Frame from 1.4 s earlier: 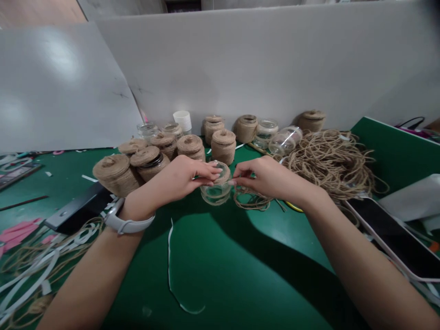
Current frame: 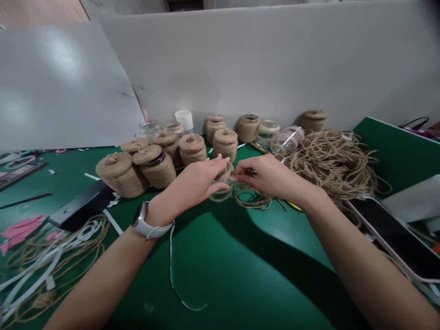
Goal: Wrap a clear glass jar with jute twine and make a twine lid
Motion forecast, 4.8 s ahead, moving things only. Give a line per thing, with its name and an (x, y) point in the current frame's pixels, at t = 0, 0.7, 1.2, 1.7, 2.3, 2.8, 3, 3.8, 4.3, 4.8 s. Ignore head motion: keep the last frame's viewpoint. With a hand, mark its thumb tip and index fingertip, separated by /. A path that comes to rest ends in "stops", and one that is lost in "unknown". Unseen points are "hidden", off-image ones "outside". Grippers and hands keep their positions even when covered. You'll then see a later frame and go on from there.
clear glass jar partly wrapped in twine: (220, 182) (220, 175) (220, 175) (220, 175) (219, 175) (220, 176) (219, 175) (209, 209) stops
loose coil of jute twine: (254, 195) (257, 195) (257, 194) (270, 206) (269, 209) (260, 203) (257, 204) (245, 229) (245, 225) (248, 229)
left hand: (228, 187)/(233, 164) (220, 178)/(224, 168) (218, 178)/(224, 166) (219, 178)/(224, 166) (219, 174)/(218, 174) (221, 176)/(220, 173) (220, 170)/(221, 168) (207, 183)/(221, 188) (209, 187)/(225, 192) (210, 182)/(226, 189)
right hand: (235, 177)/(237, 182) (243, 176)/(246, 182) (246, 170)/(248, 174) (244, 171)/(252, 178) (239, 181)/(249, 185) (238, 166)/(242, 170) (237, 165)/(239, 169) (229, 187)/(230, 198) (234, 186)/(239, 202) (235, 177)/(238, 197)

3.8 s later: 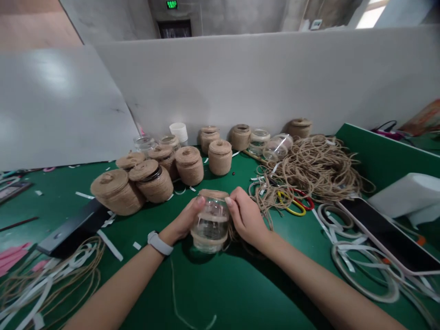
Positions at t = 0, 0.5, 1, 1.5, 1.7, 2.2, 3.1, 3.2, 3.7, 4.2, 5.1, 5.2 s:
left hand: (207, 196)/(220, 199) (208, 199)/(224, 203) (210, 194)/(225, 200) (205, 186)/(220, 189) (203, 192)/(219, 186) (201, 192)/(220, 189) (205, 187)/(221, 191) (205, 188)/(221, 189) (212, 196)/(214, 183) (207, 202)/(217, 184) (204, 197)/(220, 193) (203, 201)/(222, 186)
right hand: (228, 199)/(230, 209) (233, 197)/(239, 212) (233, 187)/(238, 207) (232, 191)/(239, 205) (230, 193)/(236, 206) (231, 192)/(236, 207) (230, 192)/(233, 205) (232, 191)/(233, 204) (229, 195)/(231, 201) (229, 195)/(232, 208) (228, 201)/(239, 214) (230, 200)/(241, 213)

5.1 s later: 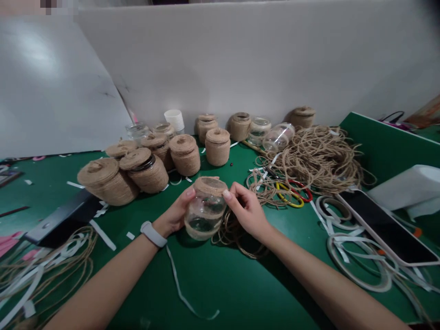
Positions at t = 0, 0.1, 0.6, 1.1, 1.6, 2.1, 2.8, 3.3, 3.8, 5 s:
clear glass jar partly wrapped in twine: (206, 208) (210, 208) (209, 203) (210, 200) (213, 193) (213, 194) (209, 194) stops
loose coil of jute twine: (241, 237) (241, 236) (238, 238) (237, 239) (236, 240) (237, 240) (236, 238) (237, 232) (234, 227) (233, 230)
left hand: (198, 188)/(215, 184) (196, 192)/(217, 177) (199, 188)/(215, 179) (204, 191)/(213, 174) (203, 194)/(210, 175) (203, 192)/(211, 175) (216, 203)/(220, 188) (219, 210)/(220, 184) (211, 201)/(216, 180) (216, 204)/(213, 186)
right hand: (223, 192)/(234, 205) (225, 191)/(236, 204) (223, 201)/(235, 215) (224, 200)/(235, 214) (220, 204)/(230, 219) (222, 203)/(232, 218) (220, 202)/(228, 215) (228, 194)/(230, 201) (235, 188)/(235, 198) (228, 196)/(236, 204)

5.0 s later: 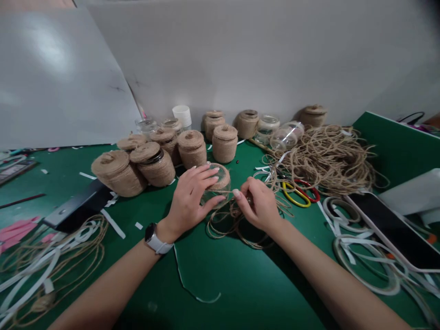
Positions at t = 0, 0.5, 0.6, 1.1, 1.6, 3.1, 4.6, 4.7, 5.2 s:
loose coil of jute twine: (239, 224) (238, 224) (238, 224) (239, 225) (239, 228) (234, 232) (239, 221) stops
left hand: (222, 198)/(220, 181) (219, 196)/(225, 177) (224, 200)/(224, 180) (214, 188)/(223, 179) (210, 187)/(217, 182) (230, 207)/(225, 194) (224, 200)/(221, 176) (225, 202)/(219, 178) (216, 192)/(227, 175)

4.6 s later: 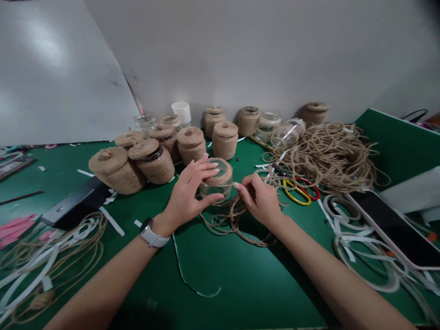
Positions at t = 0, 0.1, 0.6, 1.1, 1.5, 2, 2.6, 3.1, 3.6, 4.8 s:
loose coil of jute twine: (239, 219) (240, 219) (241, 218) (242, 215) (242, 210) (244, 213) (247, 215) (248, 221) (270, 231) (275, 246)
left hand: (224, 198)/(221, 174) (225, 200)/(219, 176) (215, 190)/(228, 173) (226, 195)/(223, 177) (213, 188)/(223, 176) (225, 198)/(220, 183) (220, 194)/(222, 180) (217, 190)/(218, 177) (220, 194)/(218, 181) (217, 195)/(211, 174)
right hand: (236, 185)/(243, 192) (237, 185)/(240, 190) (233, 190)/(237, 192) (235, 187)/(235, 190) (235, 187)/(236, 190) (236, 188)/(236, 189) (235, 190)/(239, 197) (232, 202)/(242, 207) (243, 212)/(244, 197) (257, 209)/(235, 195)

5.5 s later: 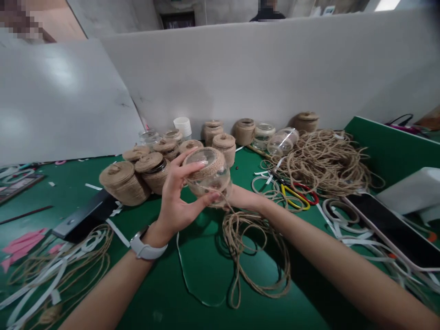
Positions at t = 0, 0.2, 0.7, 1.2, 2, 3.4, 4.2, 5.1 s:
clear glass jar partly wrapped in twine: (207, 174) (196, 171) (204, 183) (207, 186) (214, 188) (211, 199) (214, 193) (208, 195)
loose coil of jute twine: (264, 253) (261, 255) (267, 244) (267, 255) (265, 254) (263, 251) (261, 248) (246, 246)
left hand: (217, 193)/(204, 167) (207, 185)/(196, 164) (213, 192)/(207, 172) (215, 196)/(205, 170) (222, 205)/(209, 170) (204, 191)/(215, 176) (214, 196)/(205, 173) (198, 182)/(215, 175)

